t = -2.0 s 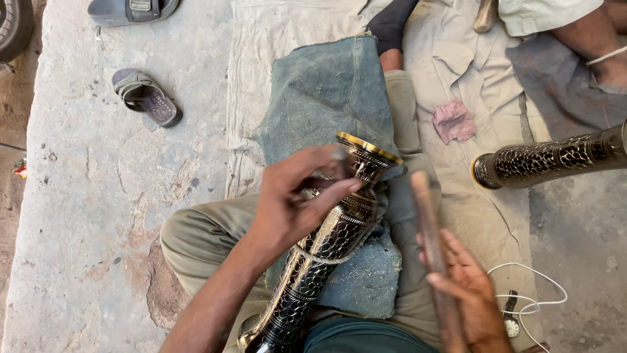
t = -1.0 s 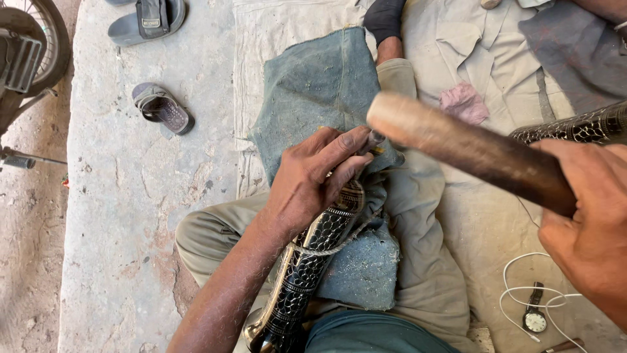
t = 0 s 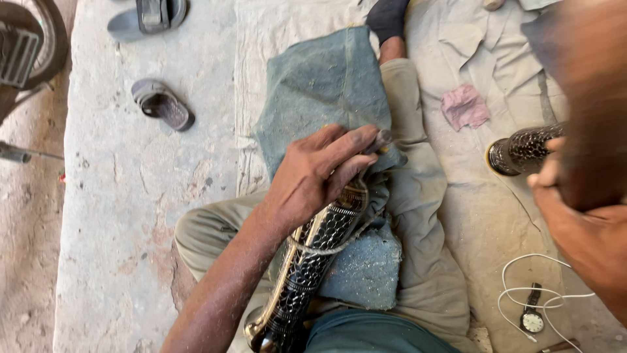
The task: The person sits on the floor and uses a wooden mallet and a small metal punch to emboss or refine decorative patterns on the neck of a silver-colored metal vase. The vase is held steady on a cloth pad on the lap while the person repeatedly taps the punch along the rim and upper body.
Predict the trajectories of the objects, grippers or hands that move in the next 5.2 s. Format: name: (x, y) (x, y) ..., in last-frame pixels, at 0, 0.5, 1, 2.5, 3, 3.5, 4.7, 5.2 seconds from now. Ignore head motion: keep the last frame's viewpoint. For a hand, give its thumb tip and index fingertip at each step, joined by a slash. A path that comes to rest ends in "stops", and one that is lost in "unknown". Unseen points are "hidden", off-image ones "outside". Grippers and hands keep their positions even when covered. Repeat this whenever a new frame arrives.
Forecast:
wooden mallet stick: (593, 123) (559, 138) (493, 172) (468, 125) (482, 124) (496, 121) (520, 151) (430, 253)
small metal punch: (376, 142) (382, 144) (383, 149) (353, 137) (356, 132) (359, 135) (312, 158) outside
left hand: (372, 163)/(376, 130) (374, 165)/(382, 131) (374, 168)/(389, 132) (359, 157)/(350, 123) (360, 157)/(351, 120) (361, 160)/(356, 118) (341, 175)/(325, 153) outside
right hand: (522, 180)/(534, 155) (527, 192)/(536, 176) (529, 204)/(542, 170) (529, 152)/(528, 129) (545, 152)/(532, 123) (566, 155)/(545, 124) (490, 222)/(510, 203) (389, 248)/(412, 243)

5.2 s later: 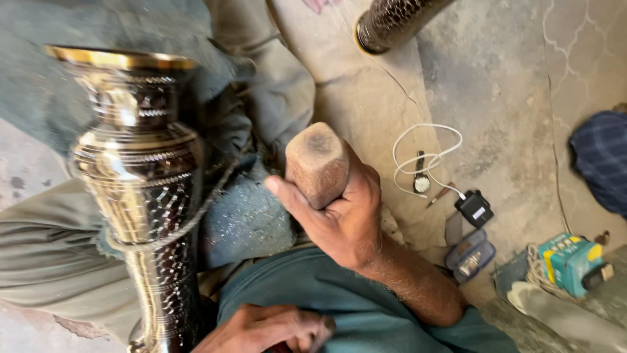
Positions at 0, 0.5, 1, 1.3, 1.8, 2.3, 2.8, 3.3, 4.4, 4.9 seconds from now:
wooden mallet stick: (319, 172) (319, 148) (344, 168) (354, 125) (361, 135) (336, 122) (317, 126) (341, 112) (343, 101) (313, 110)
small metal punch: (318, 335) (75, 262) (124, 60) (209, 74) (215, 68) (219, 70) (214, 68) (208, 66) (200, 61) (184, 53)
left hand: (297, 349)/(313, 326) (144, 234)/(119, 231) (161, 96)/(138, 55) (204, 103)/(202, 52) (202, 92)/(209, 51) (192, 94)/(214, 44) (195, 92)/(206, 35) (192, 96)/(193, 46) (183, 89)/(186, 35) (179, 86)/(186, 27)
right hand: (275, 183)/(297, 168) (283, 174)/(293, 173) (310, 196)/(316, 182) (331, 186)/(339, 150) (342, 188)/(363, 152) (337, 173)/(358, 142) (336, 167)/(358, 139) (340, 158)/(361, 127) (339, 158)/(360, 130) (335, 152)/(357, 126)

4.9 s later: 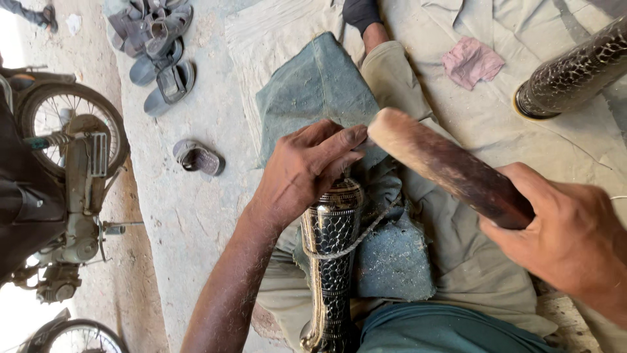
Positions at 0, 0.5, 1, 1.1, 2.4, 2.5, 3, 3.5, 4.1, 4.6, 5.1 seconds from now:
wooden mallet stick: (458, 175) (491, 154) (461, 174) (474, 165) (497, 141) (514, 129) (530, 116) (508, 126) (596, 68) (535, 72) (486, 111)
small metal punch: (364, 139) (370, 139) (362, 142) (371, 142) (354, 140) (360, 140) (370, 136) (371, 137) (356, 128) (358, 128) (354, 134)
left hand: (357, 158)/(369, 126) (355, 157)/(368, 125) (359, 157)/(366, 127) (357, 157)/(367, 127) (358, 155)/(350, 128) (360, 155)/(355, 126) (368, 153)/(367, 124) (368, 152)/(372, 120) (361, 144)/(356, 119) (361, 144)/(357, 117) (361, 145)/(357, 124)
right hand: (481, 214)/(506, 191) (484, 216)/(505, 187) (481, 209)/(502, 182) (484, 208)/(507, 188) (551, 170)/(551, 128) (550, 164)/(549, 117) (586, 147)/(589, 127) (576, 149)/(573, 107) (599, 136)/(613, 112) (604, 110)/(607, 48) (578, 132)/(565, 73)

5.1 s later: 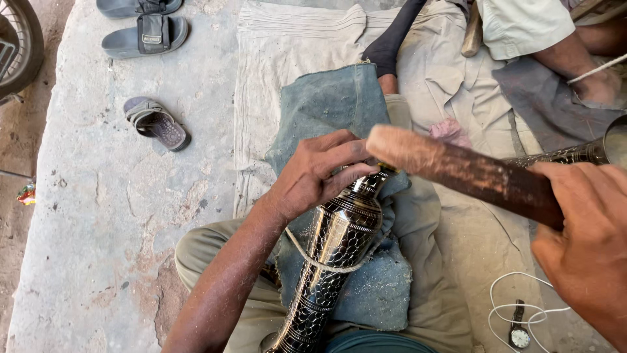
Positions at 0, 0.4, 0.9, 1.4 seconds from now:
wooden mallet stick: (478, 178) (499, 174) (479, 252) (480, 229)
small metal punch: (371, 159) (373, 160) (390, 170) (387, 161)
left hand: (376, 172)/(377, 151) (371, 174)/(376, 151) (382, 184)/(390, 160) (378, 181)/(388, 157)
right hand: (541, 216)/(549, 170) (531, 216)/(544, 183) (424, 273)/(431, 267) (441, 283)/(456, 259)

